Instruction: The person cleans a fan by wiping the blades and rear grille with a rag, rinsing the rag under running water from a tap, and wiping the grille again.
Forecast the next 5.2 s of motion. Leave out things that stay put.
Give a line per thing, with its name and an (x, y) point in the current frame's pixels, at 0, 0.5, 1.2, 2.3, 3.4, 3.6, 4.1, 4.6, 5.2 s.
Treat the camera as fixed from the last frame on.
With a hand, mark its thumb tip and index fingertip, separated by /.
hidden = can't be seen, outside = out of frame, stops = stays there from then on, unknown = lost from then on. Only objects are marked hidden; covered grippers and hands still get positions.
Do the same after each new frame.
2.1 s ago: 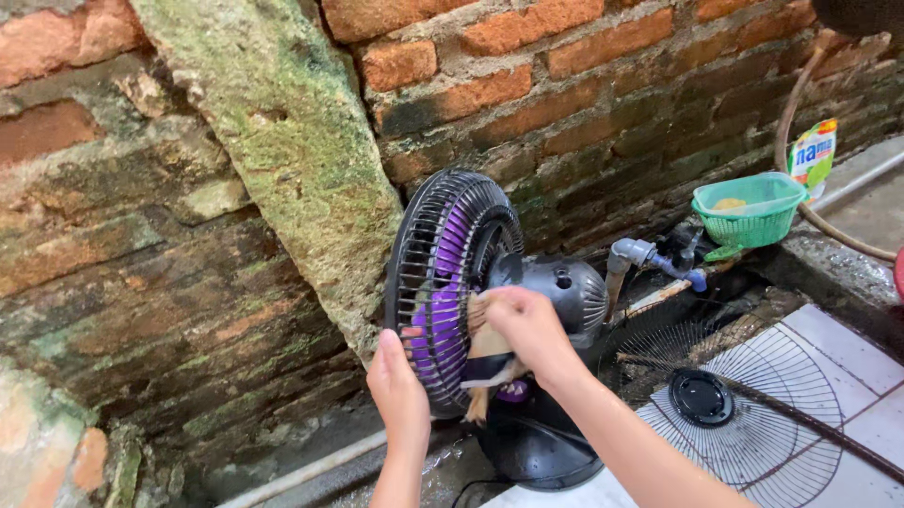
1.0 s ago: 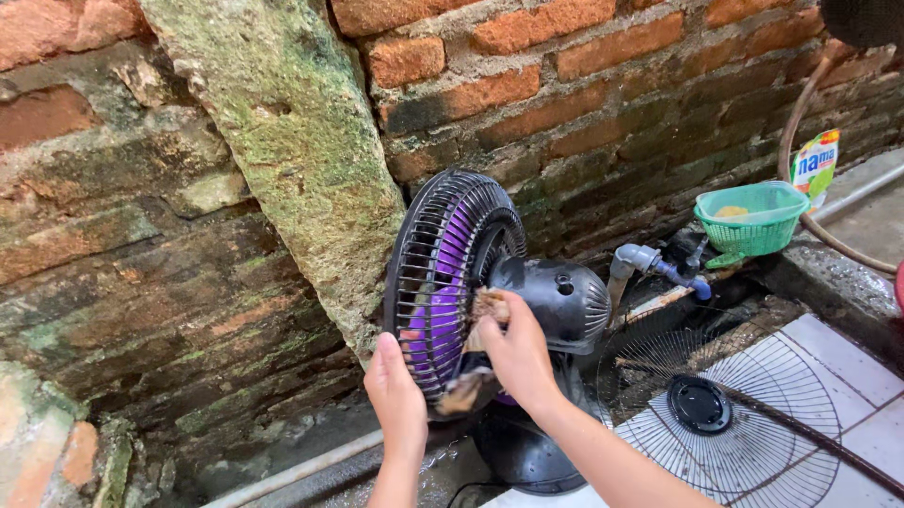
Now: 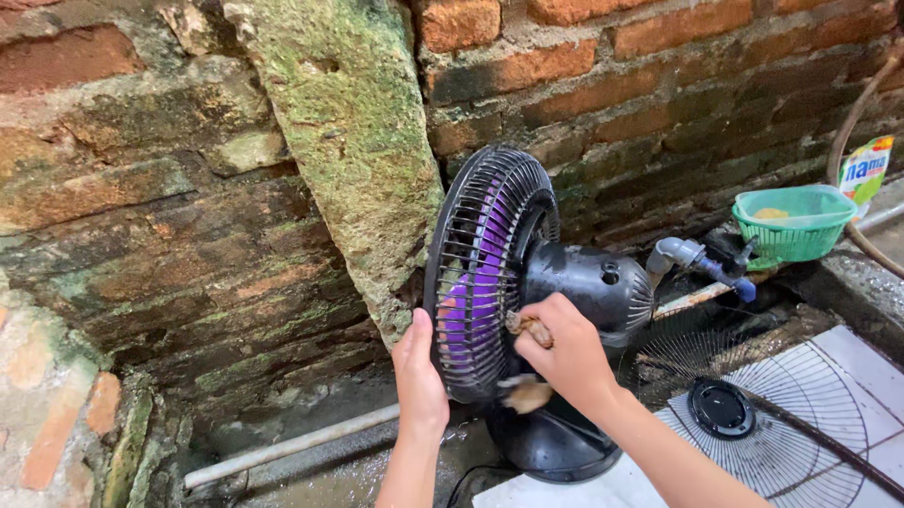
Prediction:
brown patterned rag: (527, 361) (516, 366) (494, 325) (547, 360) (559, 388) (553, 387) (604, 404) (537, 379) (536, 374)
left hand: (420, 311)/(456, 305) (417, 311)/(451, 304) (408, 314)/(440, 304) (510, 361)/(496, 334) (562, 377)/(549, 334) (576, 390)/(543, 325) (592, 428)/(571, 383) (422, 321)/(411, 295) (422, 319)/(415, 294)
right hand: (520, 333)/(519, 315) (513, 328)/(514, 316) (510, 343)/(500, 335) (557, 354)/(533, 348) (607, 391)/(623, 420) (600, 409)/(605, 421) (612, 310)/(597, 319) (521, 310)/(507, 286) (517, 297)/(518, 271)

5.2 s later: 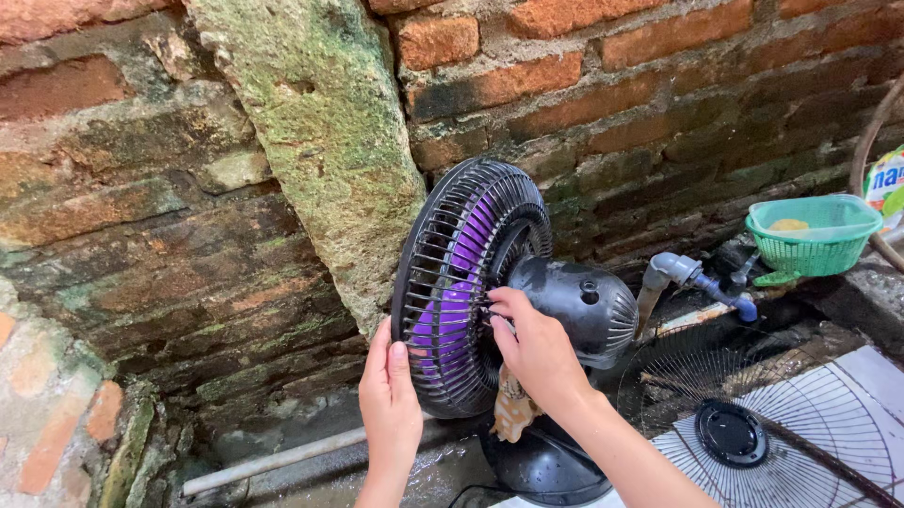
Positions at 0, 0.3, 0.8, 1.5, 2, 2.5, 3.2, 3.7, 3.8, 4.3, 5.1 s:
right hand: (494, 322)/(497, 295) (492, 318)/(487, 303) (486, 322)/(498, 307) (488, 316)/(495, 313) (492, 325)/(501, 303) (485, 323)/(493, 311) (487, 344)/(486, 338) (490, 317)/(490, 305) (486, 319)/(488, 307) (482, 330)/(484, 318) (487, 324)/(492, 303)

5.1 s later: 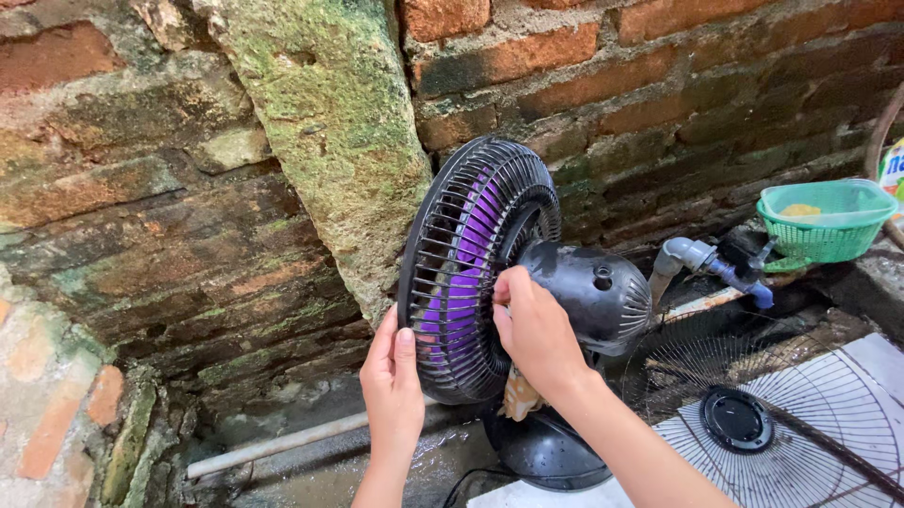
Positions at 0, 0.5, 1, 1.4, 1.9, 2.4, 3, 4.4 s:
brown patterned rag: (520, 395) (525, 407) (518, 399) (518, 396) (531, 403) (523, 432) (465, 439) (421, 471)
left hand: (405, 329)/(404, 304) (407, 330)/(405, 303) (405, 329)/(402, 303) (406, 331)/(403, 302) (406, 331)/(402, 303) (409, 332)/(405, 301) (404, 332)/(420, 316) (410, 333)/(427, 328)
right hand: (497, 311)/(504, 289) (509, 320)/(517, 308) (493, 322)/(501, 309) (490, 325)/(500, 311) (494, 317)/(505, 301) (478, 344)/(485, 328) (450, 376)/(442, 361) (423, 410)/(419, 399)

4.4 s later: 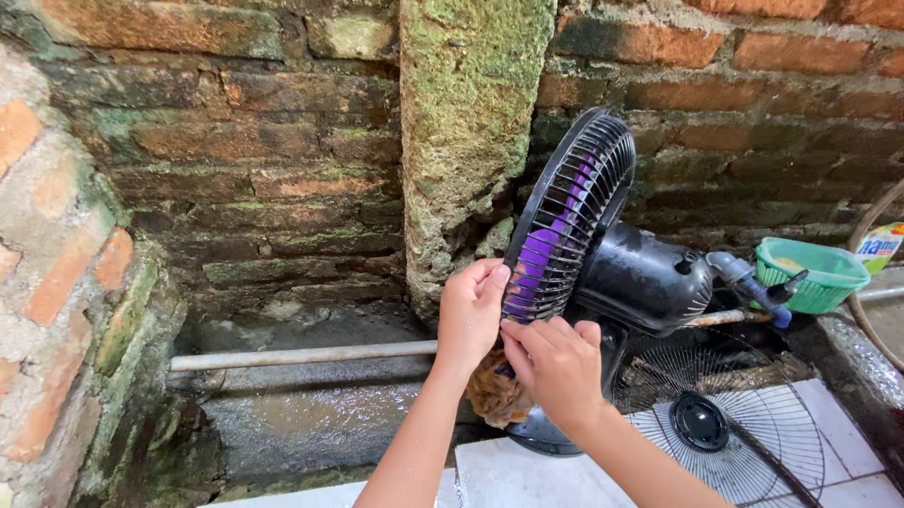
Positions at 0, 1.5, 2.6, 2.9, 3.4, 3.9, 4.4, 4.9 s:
brown patterned rag: (497, 391) (517, 398) (508, 396) (526, 396) (521, 387) (553, 388) (556, 384) (580, 373)
left hand: (505, 267)/(516, 267) (507, 323)/(510, 308) (502, 319)/(501, 314) (503, 318)/(502, 314) (499, 317)/(502, 315) (498, 319)/(499, 318) (496, 317)/(499, 317) (511, 325)/(510, 318)
right hand: (507, 339)/(507, 327) (530, 373)/(517, 334) (531, 356)/(518, 328) (546, 362)/(529, 330) (571, 351)/(554, 325) (561, 348)/(553, 327) (558, 347)/(551, 325) (585, 321)/(580, 307)

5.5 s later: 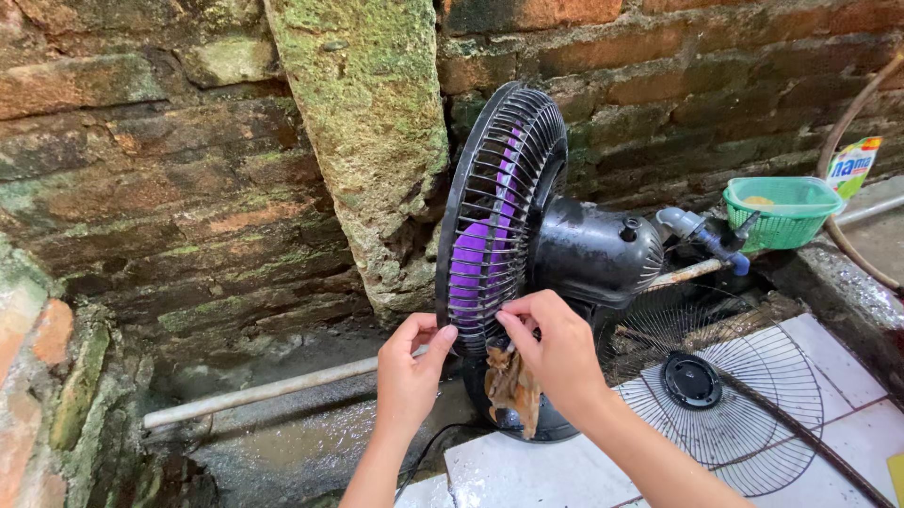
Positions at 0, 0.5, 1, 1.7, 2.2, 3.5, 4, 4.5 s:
brown patterned rag: (513, 387) (494, 382) (505, 374) (514, 376) (514, 381) (514, 370) (517, 384) (523, 371)
right hand: (502, 321)/(510, 310) (488, 336)/(498, 322) (501, 330)/(512, 318) (517, 312)/(533, 298) (514, 308)/(528, 296) (510, 321)/(518, 299) (508, 317)/(511, 305) (532, 294)/(548, 286)

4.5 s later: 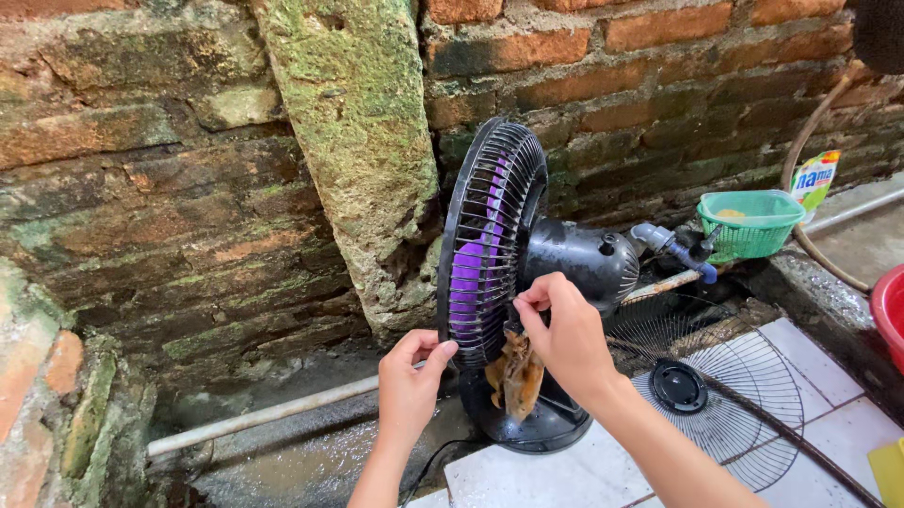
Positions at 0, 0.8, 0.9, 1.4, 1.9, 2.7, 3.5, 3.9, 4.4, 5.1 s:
brown patterned rag: (516, 374) (473, 404) (473, 417) (475, 409) (515, 390) (482, 380) (519, 381) (508, 407) (483, 403) (476, 405)
left hand: (453, 346)/(448, 344) (452, 346)/(447, 343) (453, 347)/(446, 347) (453, 348)/(444, 347) (446, 335)/(435, 316) (451, 329)/(450, 313) stops
right hand: (519, 303)/(534, 295) (472, 330)/(474, 314) (452, 327)/(447, 315) (461, 347)/(440, 311) (522, 310)/(530, 291) (479, 332)/(494, 323) (514, 301)/(509, 292) (471, 322)/(471, 314) (471, 318)/(473, 308) (452, 306)/(457, 295)

